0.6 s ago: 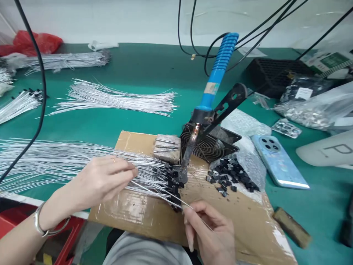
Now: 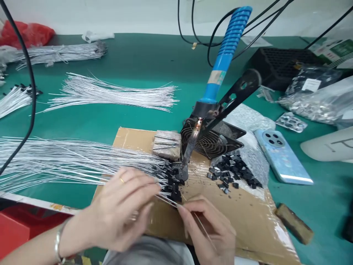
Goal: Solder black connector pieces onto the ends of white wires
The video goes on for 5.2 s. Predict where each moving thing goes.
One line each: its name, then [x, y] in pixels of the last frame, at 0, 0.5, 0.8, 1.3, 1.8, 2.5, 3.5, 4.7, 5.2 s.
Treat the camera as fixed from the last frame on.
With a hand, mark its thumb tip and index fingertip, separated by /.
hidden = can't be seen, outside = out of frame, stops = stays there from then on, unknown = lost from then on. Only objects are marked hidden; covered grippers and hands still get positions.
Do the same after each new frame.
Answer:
thin silver solder wire: [203, 227] [205, 206] [211, 213] [208, 211] [211, 206] [212, 212] [209, 209] [211, 204] [212, 207]
pair of white wires: [105, 171] [113, 176] [114, 176] [116, 176] stops
left hand: [143, 202]/[162, 192] [168, 194]/[169, 205] [171, 191]/[169, 201] [171, 188]/[168, 199] [173, 189]/[169, 202] [170, 189]/[170, 200] [172, 184]/[171, 195] [170, 189]/[172, 199] [170, 188]/[172, 197]
right hand: [182, 207]/[182, 220] [218, 199]/[185, 193] [193, 190]/[181, 194] [181, 191]/[177, 192] [183, 191]/[178, 198] [183, 189]/[175, 192] [182, 186]/[177, 188] [183, 193]/[181, 199] [185, 189]/[179, 192]

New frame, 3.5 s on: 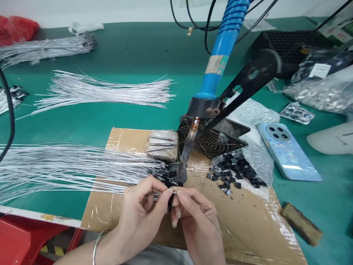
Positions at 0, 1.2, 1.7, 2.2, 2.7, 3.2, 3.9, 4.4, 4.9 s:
thin silver solder wire: [210, 219] [212, 213] [213, 216] [213, 220] [210, 226] [270, 245] [243, 220] [221, 222] [216, 219]
small black connector: hidden hidden hidden hidden hidden [226, 191] [206, 195] [180, 193] [180, 192]
left hand: [169, 190]/[168, 202] [166, 195]/[168, 207] [167, 194]/[169, 205] [167, 194]/[169, 206] [168, 192]/[169, 203] [165, 187]/[168, 192] [167, 187]/[168, 195] [173, 190]/[173, 198] [176, 190]/[175, 199]
right hand: [179, 193]/[174, 195] [180, 201]/[179, 207] [182, 197]/[176, 199] [182, 194]/[176, 197] [180, 196]/[174, 199] [226, 193]/[233, 190] [207, 191]/[208, 189] [184, 193]/[182, 189] [189, 190]/[181, 187]

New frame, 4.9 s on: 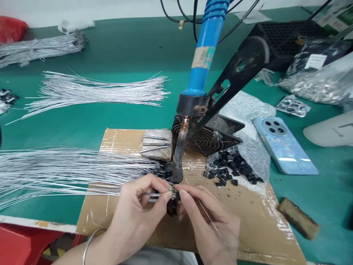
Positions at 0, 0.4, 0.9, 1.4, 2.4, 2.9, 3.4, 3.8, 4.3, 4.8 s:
thin silver solder wire: [211, 221] [196, 198] [205, 221] [211, 214] [210, 211] [209, 213] [208, 215] [207, 216] stops
pair of white wires: [106, 192] [105, 190] [107, 188] stops
small black connector: [175, 194] [173, 188] [173, 179] [174, 173] stops
left hand: [170, 192]/[170, 200] [167, 188]/[168, 196] [168, 181]/[169, 188] [167, 173]/[169, 180] [167, 172]/[169, 179] [166, 173]/[167, 180] [166, 174]/[167, 181] stops
right hand: [183, 192]/[175, 189] [201, 196]/[196, 205] [188, 194]/[193, 212] [187, 184]/[193, 201] [189, 184]/[194, 199] [187, 186]/[192, 200] [185, 190]/[191, 201] [183, 190]/[189, 200] stops

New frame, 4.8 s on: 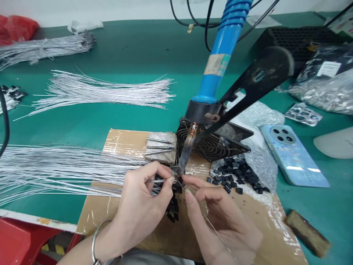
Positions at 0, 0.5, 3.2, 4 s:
right hand: [185, 195]/[192, 206] [185, 194]/[191, 206] [184, 194]/[188, 201] [184, 194]/[187, 201]

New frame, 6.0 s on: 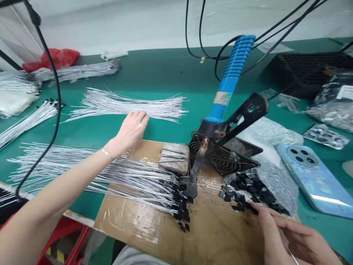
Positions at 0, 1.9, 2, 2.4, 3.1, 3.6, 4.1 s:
thin silver solder wire: [290, 252] [218, 257] [209, 257] [207, 249] [210, 246] [212, 246] [206, 242]
pair of white wires: hidden [118, 161] [122, 167] [122, 172] [121, 175] [119, 184] [118, 189]
left hand: [145, 123]/[149, 122] [139, 194]/[139, 203] [143, 200]/[143, 209] [153, 196]/[151, 206] [156, 198]/[163, 198] [161, 207]/[174, 204] [172, 217]/[175, 228]
right hand: [256, 206]/[268, 218] [191, 235]/[187, 229] [185, 230]/[183, 231] [184, 222]/[185, 236] [181, 213]/[184, 230] [187, 214]/[186, 228] [186, 218]/[185, 233]

